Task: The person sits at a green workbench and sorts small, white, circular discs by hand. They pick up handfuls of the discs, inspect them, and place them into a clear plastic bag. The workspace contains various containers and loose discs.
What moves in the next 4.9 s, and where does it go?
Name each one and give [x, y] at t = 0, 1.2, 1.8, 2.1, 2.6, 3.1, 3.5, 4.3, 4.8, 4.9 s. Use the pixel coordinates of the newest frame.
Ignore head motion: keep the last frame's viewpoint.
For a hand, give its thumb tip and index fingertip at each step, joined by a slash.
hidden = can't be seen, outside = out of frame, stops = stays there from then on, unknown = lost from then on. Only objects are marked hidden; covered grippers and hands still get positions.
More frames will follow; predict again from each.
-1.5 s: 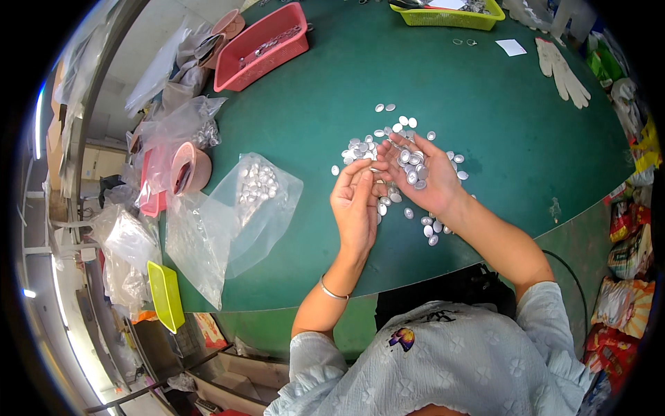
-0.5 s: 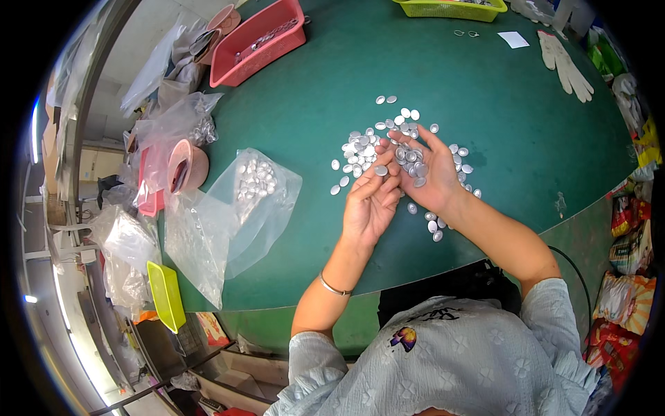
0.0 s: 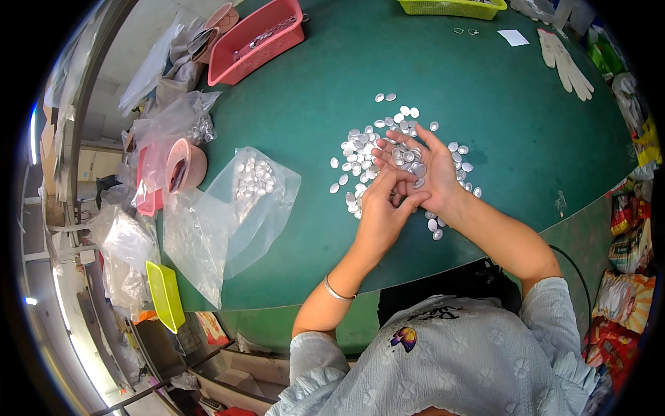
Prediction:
left hand: [421, 192]/[413, 177] [359, 162]/[369, 160] [398, 175]/[389, 167] [395, 174]/[383, 170] [358, 157]/[376, 159] [396, 172]/[397, 170] [376, 165]/[383, 163] [365, 163]/[372, 167] stops
right hand: [419, 125]/[389, 136] [410, 133]/[374, 142] [411, 131]/[374, 141] [414, 130]/[376, 138] [420, 125]/[384, 132] [415, 127]/[376, 138] [415, 128]/[375, 137] [421, 125]/[381, 133] stops

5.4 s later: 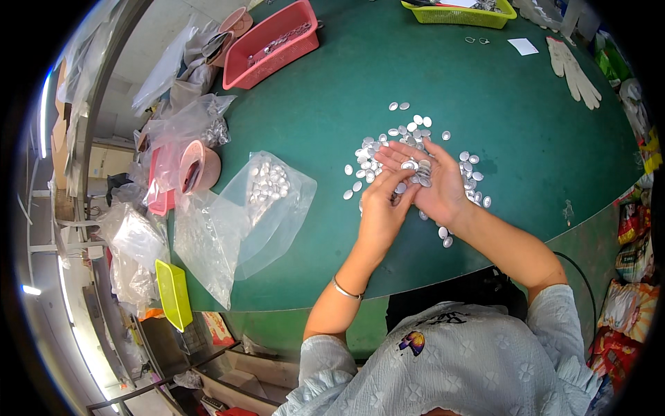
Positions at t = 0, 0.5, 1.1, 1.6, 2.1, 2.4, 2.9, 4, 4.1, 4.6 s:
handful of small white discs: [417, 173] [416, 173] [413, 174] [413, 173] [388, 194] [396, 192] [387, 194] [389, 193] [391, 192] [377, 193]
left hand: [416, 185]/[412, 174] [388, 175]/[401, 174] [400, 181]/[405, 178] [420, 193]/[414, 178] [390, 176]/[398, 186] [415, 185]/[410, 180] [391, 177]/[396, 180] [412, 182]/[405, 176] [414, 184]/[405, 176] [364, 167]/[381, 176]

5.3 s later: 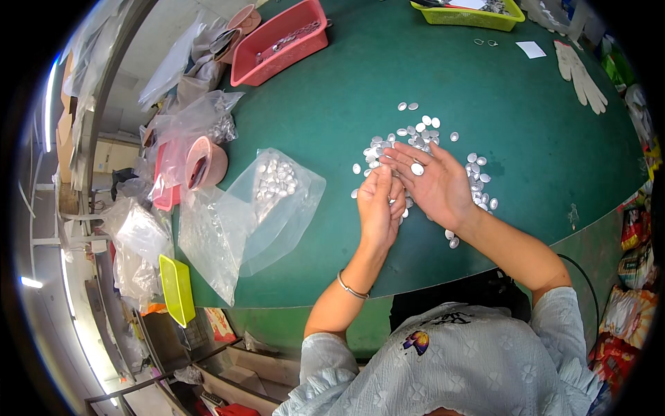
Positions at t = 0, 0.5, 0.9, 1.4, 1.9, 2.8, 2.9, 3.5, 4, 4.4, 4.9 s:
handful of small white discs: [389, 196] [396, 192] [394, 191] [391, 190] [396, 197] [321, 227] [305, 244] [265, 210] hidden hidden hidden
left hand: [382, 166]/[397, 177] [417, 177]/[410, 169] [392, 171]/[408, 172] [407, 174]/[409, 173] [384, 173]/[402, 170] [304, 206]/[313, 193] [291, 226]/[298, 205] [248, 198]/[248, 187] [257, 208]/[248, 185] [413, 250]/[423, 237] [405, 247]/[412, 233]
right hand: [433, 141]/[393, 147] [430, 144]/[390, 148] [434, 141]/[389, 145] [425, 153]/[386, 149] [414, 171]/[385, 150] [440, 133]/[418, 120] [432, 139]/[412, 128] [410, 149]/[404, 127] [413, 143]/[411, 110] [410, 208]/[388, 160] [402, 187]/[406, 173]

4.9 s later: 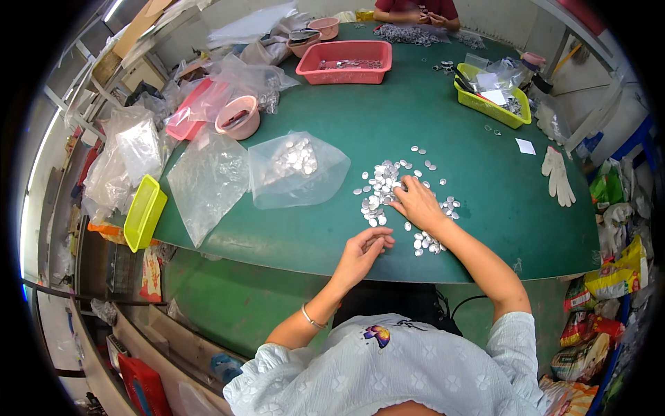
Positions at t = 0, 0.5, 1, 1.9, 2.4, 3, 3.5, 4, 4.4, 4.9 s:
handful of small silvery-white discs: [406, 190] [417, 186] [426, 185] [402, 179] [408, 183] [412, 184] [411, 187] stops
left hand: [383, 240]/[391, 233] [392, 228]/[400, 222] [398, 180]/[405, 177] [393, 159]/[409, 153] [400, 163]/[404, 151] [405, 197]/[404, 185] [396, 198]/[398, 189] [391, 188]/[394, 180] [401, 203]/[404, 191] [398, 190]/[396, 188]
right hand: [392, 204]/[399, 194] [408, 183]/[414, 180] [428, 167]/[422, 170] [431, 166]/[418, 160] [413, 172]/[403, 166] [422, 169]/[407, 163] [424, 174]/[409, 165] [428, 172]/[409, 166] stops

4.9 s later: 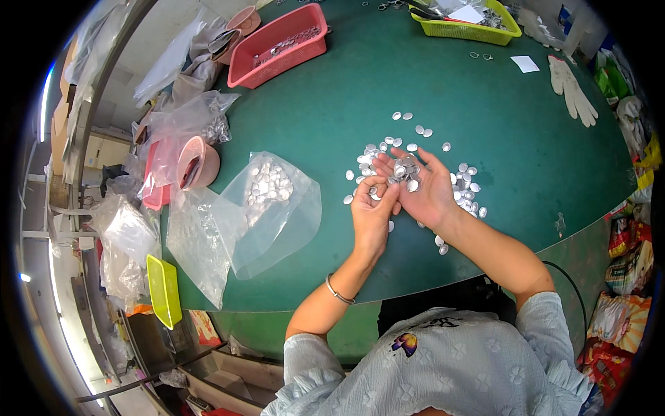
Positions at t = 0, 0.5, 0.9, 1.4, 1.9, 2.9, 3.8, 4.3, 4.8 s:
left hand: [394, 183]/[390, 179] [380, 183]/[382, 180] [395, 188]/[390, 174] [370, 179]/[381, 180] [382, 183]/[383, 174] [393, 186]/[384, 178] [362, 177]/[371, 176] [386, 183]/[377, 182] [386, 185]/[383, 183]

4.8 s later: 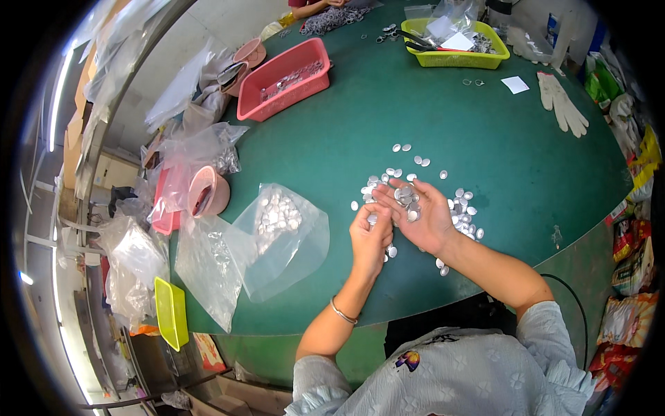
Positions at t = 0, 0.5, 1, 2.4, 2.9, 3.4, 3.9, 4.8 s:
handful of small silvery-white discs: [407, 201] [406, 201] [408, 200] [404, 203] [407, 200] [403, 204] [401, 207] [371, 222]
left hand: [388, 213]/[385, 212] [402, 215]/[397, 212] [385, 211]/[394, 214] [397, 214]/[393, 207] [371, 206]/[382, 209] [398, 212]/[393, 211] [398, 213]/[392, 211] [383, 208]/[386, 207]
right hand: [416, 180]/[391, 181] [417, 177]/[391, 180] [417, 178]/[393, 181] [417, 179]/[391, 185] [418, 176]/[393, 181] [411, 183]/[385, 187] [408, 187]/[383, 190] [398, 195]/[390, 188]

